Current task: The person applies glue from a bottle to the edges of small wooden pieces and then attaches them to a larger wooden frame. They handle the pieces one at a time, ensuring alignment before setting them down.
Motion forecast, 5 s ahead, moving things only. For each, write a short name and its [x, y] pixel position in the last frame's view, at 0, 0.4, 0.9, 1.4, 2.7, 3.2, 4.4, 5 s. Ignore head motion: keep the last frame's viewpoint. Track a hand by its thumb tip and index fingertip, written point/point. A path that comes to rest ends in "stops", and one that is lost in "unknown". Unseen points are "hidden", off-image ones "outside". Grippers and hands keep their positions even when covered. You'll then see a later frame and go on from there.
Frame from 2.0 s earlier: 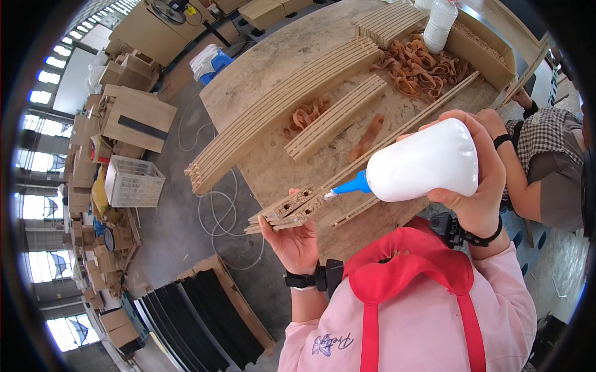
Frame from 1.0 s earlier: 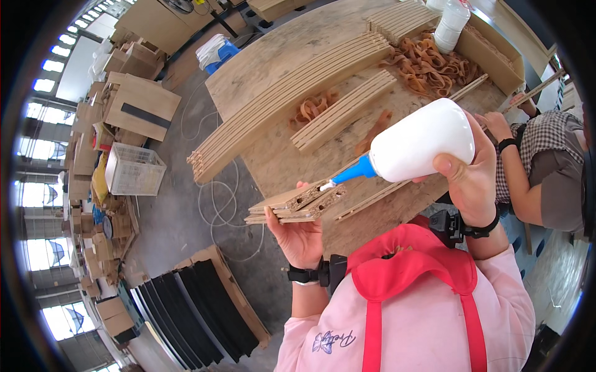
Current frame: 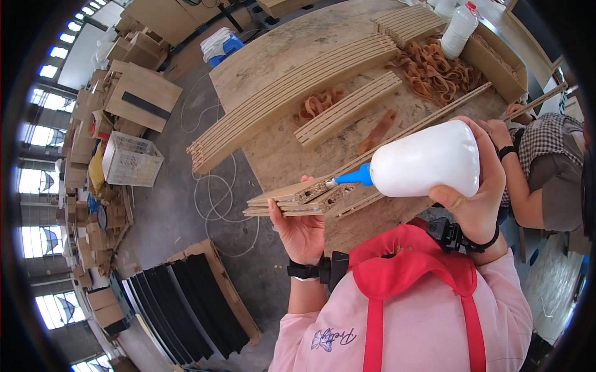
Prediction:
white glue bottle with blue nozzle: [422, 161] [434, 143] [416, 150] [415, 169] [449, 166] [441, 180] [460, 141] [396, 110]
short grooved wooden slat: [296, 207] [298, 206] [294, 206] [294, 205] [296, 206] [297, 205] [301, 205] [270, 224]
short grooved wooden slat: [289, 194] [290, 194] [289, 194] [289, 193] [293, 193] [294, 192] [291, 191] [257, 213]
left hand: [267, 204]/[288, 182] [269, 203]/[289, 181] [271, 203]/[293, 180] [272, 201]/[293, 179] [272, 203]/[294, 180] [271, 202]/[292, 178] [266, 204]/[286, 181] [246, 225]/[260, 197]
right hand: [424, 194]/[454, 116] [459, 160]/[449, 112] [434, 171]/[438, 107] [420, 206]/[449, 118] [478, 195]/[471, 126] [457, 220]/[473, 133] [474, 130]/[454, 127] [411, 99]/[395, 104]

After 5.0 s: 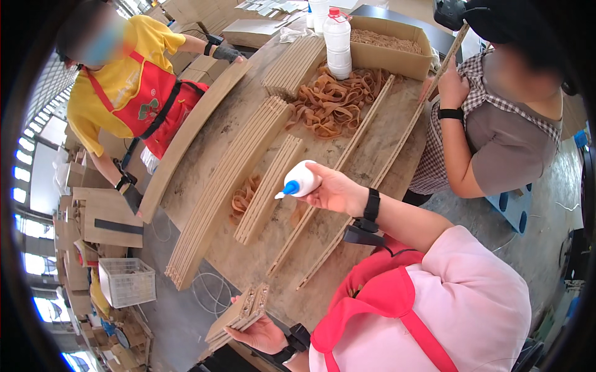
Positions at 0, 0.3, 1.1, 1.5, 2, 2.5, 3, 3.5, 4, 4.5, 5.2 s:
white glue bottle with blue nozzle: [301, 179] [297, 173] [296, 124] [258, 155] [261, 160] stops
short grooved wooden slat: [244, 321] [246, 328] [256, 334] [257, 332] [254, 324] [259, 325] [251, 325] [257, 313] [254, 276] [232, 309] [249, 330]
short grooved wooden slat: [231, 317] [234, 325] [243, 331] [243, 329] [239, 321] [238, 317] [235, 316] [244, 303] [253, 267] [280, 198] [342, 156]
left hand: [226, 329]/[229, 303] [231, 336]/[232, 309] [239, 347]/[238, 321] [239, 344]/[238, 319] [234, 341]/[229, 317] [230, 332]/[228, 309] [229, 329]/[233, 302] [236, 319]/[240, 292] [297, 268]/[286, 258] [261, 295]/[249, 294] [252, 317]/[257, 317]
right hand: [308, 162]/[298, 173] [301, 157]/[293, 170] [300, 109]/[290, 124] [256, 145]/[250, 155] [262, 144]/[253, 159] [289, 198]/[287, 203] [310, 219]/[305, 221] [325, 219]/[320, 220] [313, 277]/[296, 250] [340, 243]/[315, 226] [340, 190]/[336, 186]

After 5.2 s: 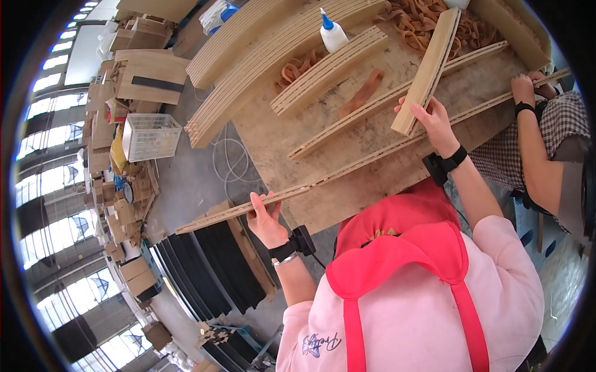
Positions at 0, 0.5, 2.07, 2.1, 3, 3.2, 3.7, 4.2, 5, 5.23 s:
short grooved wooden slat: [244, 208] [243, 204] [237, 213] [239, 213] [258, 220] [266, 217] [233, 235] [290, 240] [257, 240] [251, 238]
short grooved wooden slat: [428, 72] [432, 76] [438, 77] [438, 77] [439, 79] [436, 81] [433, 74] [436, 69] [384, 61] [394, 117]
left hand: [253, 196]/[259, 197] [253, 190]/[258, 194] [304, 174]/[274, 188] [304, 175]/[275, 188] [317, 174]/[287, 186] [320, 175]/[295, 191] [291, 213]/[193, 230] [353, 221]/[263, 232] [320, 229]/[241, 241] [316, 222]/[237, 238]
right hand: [411, 104]/[406, 98] [414, 101]/[408, 96] [412, 107]/[409, 95] [412, 107]/[409, 95] [413, 112]/[410, 99] [410, 113]/[406, 100] [412, 111]/[409, 98] [418, 103]/[411, 94] [441, 118]/[431, 80] [429, 126]/[419, 91]

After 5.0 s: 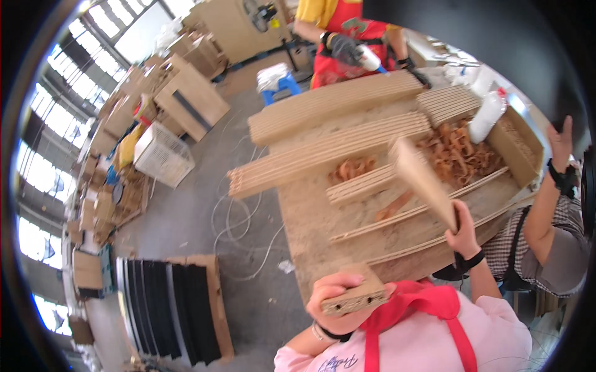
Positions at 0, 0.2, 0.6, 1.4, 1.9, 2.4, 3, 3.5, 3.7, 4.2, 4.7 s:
white glue bottle with blue nozzle: [369, 59] [369, 59] [369, 59] [369, 59] [369, 59] [369, 59] [350, 60] [429, 134] [444, 197] [434, 257] [475, 203]
short grooved wooden slat: [424, 183] [422, 225] [429, 216] [370, 151] [281, 179] [301, 185] [303, 207] [259, 220] [293, 185] [345, 196] [351, 209]
left hand: [388, 290]/[339, 289] [389, 284]/[340, 285] [384, 281]/[336, 273] [333, 207]/[311, 185] [306, 209]/[280, 185] [314, 218]/[286, 196] [315, 231]/[283, 214] [297, 241]/[268, 223] [309, 225]/[288, 201] [326, 229]/[320, 197] [330, 236]/[327, 202]
right hand: [451, 229]/[452, 202] [444, 234]/[445, 209] [437, 231]/[437, 207] [384, 216]/[373, 200] [385, 169]/[383, 167] [393, 72]/[397, 87] [368, 75]/[366, 82] [425, 144]/[414, 140] [432, 210]/[426, 194] [445, 265]/[432, 243] [494, 197]/[484, 178]

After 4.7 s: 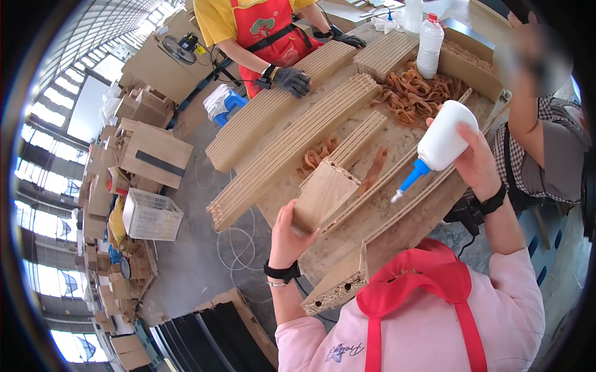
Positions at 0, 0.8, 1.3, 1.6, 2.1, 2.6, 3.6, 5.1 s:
white glue bottle with blue nozzle: [446, 137] [390, 101] [388, 102] [385, 103] [383, 96] [378, 109] [396, 120] [416, 120]
short grooved wooden slat: [325, 195] [328, 202] [328, 206] [325, 207] [324, 208] [322, 209] hidden [298, 190]
left hand: [317, 229]/[299, 199] [323, 236]/[300, 205] stops
right hand: [462, 122]/[444, 108] [400, 85]/[389, 73] [383, 105]/[375, 60] [374, 109]/[372, 57] [394, 81]/[381, 72] [381, 101]/[375, 76] [407, 106]/[393, 93] [441, 103]/[425, 99]

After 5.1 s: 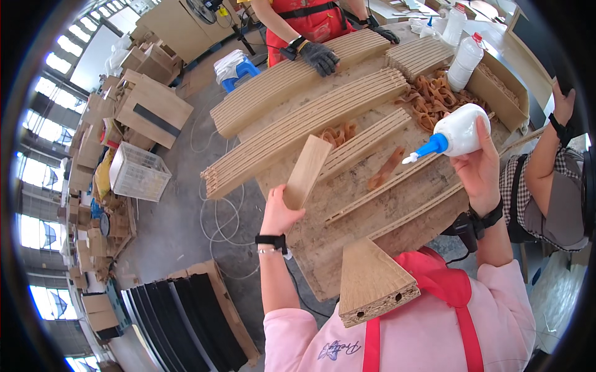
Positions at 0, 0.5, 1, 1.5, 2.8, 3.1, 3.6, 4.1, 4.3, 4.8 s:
white glue bottle with blue nozzle: [459, 131] [487, 137] [497, 116] [507, 123] [563, 221] [554, 257] [569, 172] [548, 224] [550, 272] [551, 309]
short grooved wooden slat: [373, 281] [373, 281] [373, 281] [373, 281] [377, 270] [378, 264] [383, 264] [382, 265] [383, 265] [386, 261]
short grooved wooden slat: [306, 172] [297, 165] [291, 193] [285, 192] stops
left hand: [302, 211]/[285, 185] [296, 194]/[280, 172] [293, 198]/[282, 184] [329, 237]/[299, 203] [373, 278]/[351, 267] [372, 275]/[353, 265] [372, 274]/[357, 263] [374, 273]/[355, 264] [375, 273]/[359, 262] [374, 274]/[349, 264]
right hand: [482, 122]/[465, 112] [505, 124]/[486, 113] [508, 106]/[482, 95] [524, 111]/[485, 87] unknown

